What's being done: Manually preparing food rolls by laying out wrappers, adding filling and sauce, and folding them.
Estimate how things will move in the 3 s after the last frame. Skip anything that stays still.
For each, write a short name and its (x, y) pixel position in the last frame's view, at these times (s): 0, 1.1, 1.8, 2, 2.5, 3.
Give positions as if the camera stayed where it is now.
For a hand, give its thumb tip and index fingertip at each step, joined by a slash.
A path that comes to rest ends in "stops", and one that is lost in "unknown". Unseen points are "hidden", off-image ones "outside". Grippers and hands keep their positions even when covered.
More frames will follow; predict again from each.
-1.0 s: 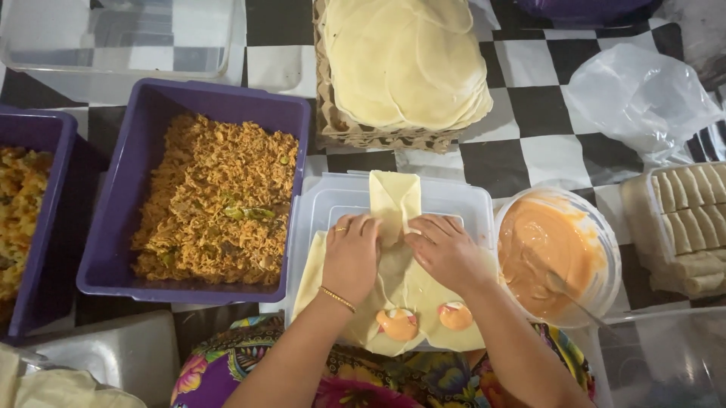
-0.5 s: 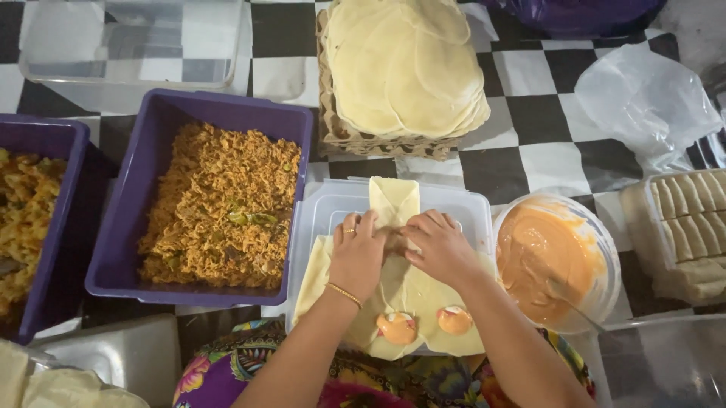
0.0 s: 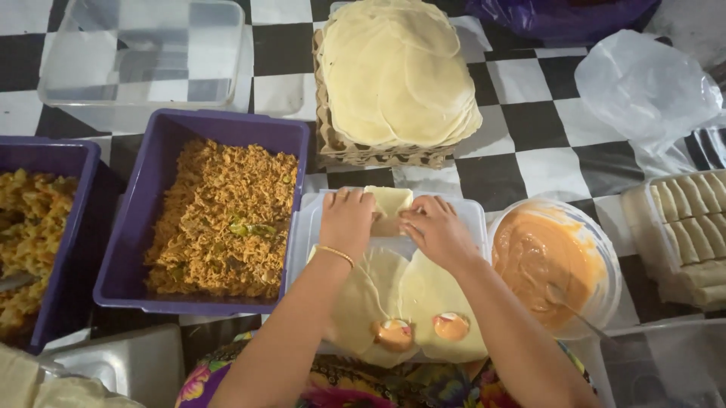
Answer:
pale filled wrapper roll: (388, 213) (388, 199) (395, 189) (400, 185) (439, 286) (497, 370)
left hand: (375, 214)/(369, 207) (378, 207)/(376, 204) (381, 200)/(384, 185) (381, 197)/(385, 178) (376, 255)/(449, 254) (407, 317)/(518, 346)
right hand: (406, 227)/(406, 221) (410, 215)/(404, 203) (409, 203)/(406, 182) (408, 194)/(407, 171) (434, 377)/(436, 272) (506, 402)/(527, 376)

